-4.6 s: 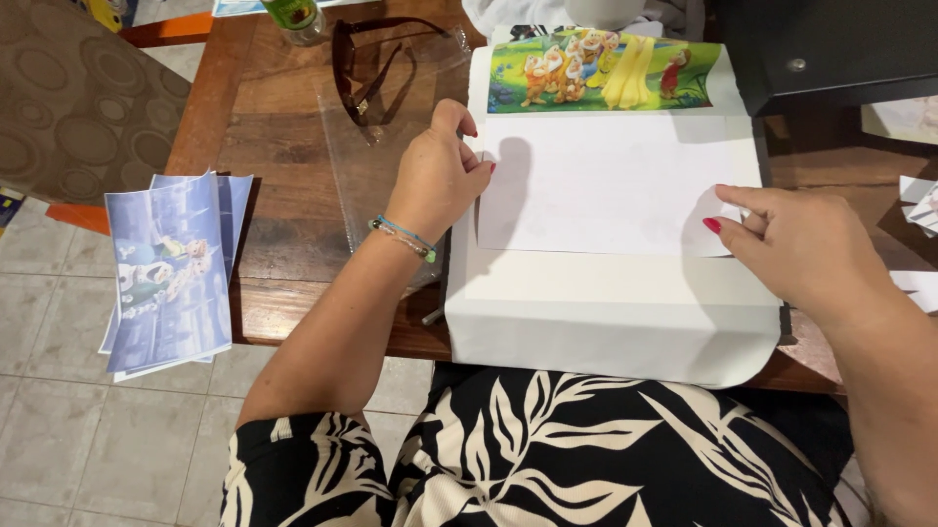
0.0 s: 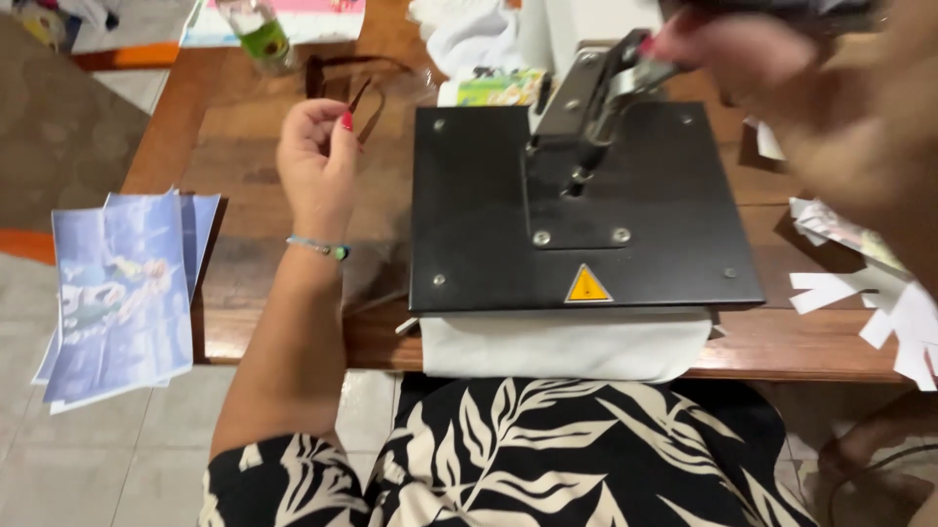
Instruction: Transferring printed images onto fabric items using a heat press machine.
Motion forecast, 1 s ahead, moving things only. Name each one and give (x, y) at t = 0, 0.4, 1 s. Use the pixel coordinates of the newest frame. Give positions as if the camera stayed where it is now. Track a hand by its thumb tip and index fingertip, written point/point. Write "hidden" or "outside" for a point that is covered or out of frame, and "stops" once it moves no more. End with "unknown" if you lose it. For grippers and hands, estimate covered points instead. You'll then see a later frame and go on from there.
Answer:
black heat press top plate with lever handle: hidden (635, 238) (612, 249)
left hand: (347, 120)/(348, 111) (487, 83)/outside (755, 367)/(833, 208)

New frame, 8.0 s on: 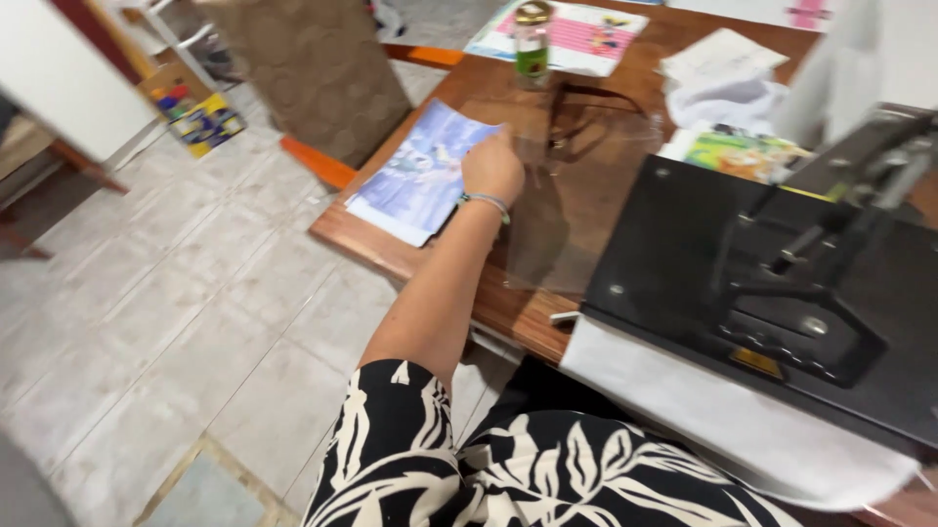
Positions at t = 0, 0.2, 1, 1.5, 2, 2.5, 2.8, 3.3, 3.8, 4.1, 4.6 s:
left hand: (503, 151)/(511, 143) (507, 122)/(501, 105) (520, 157)/(519, 152) (520, 164)/(510, 170) (520, 166)/(511, 167) stops

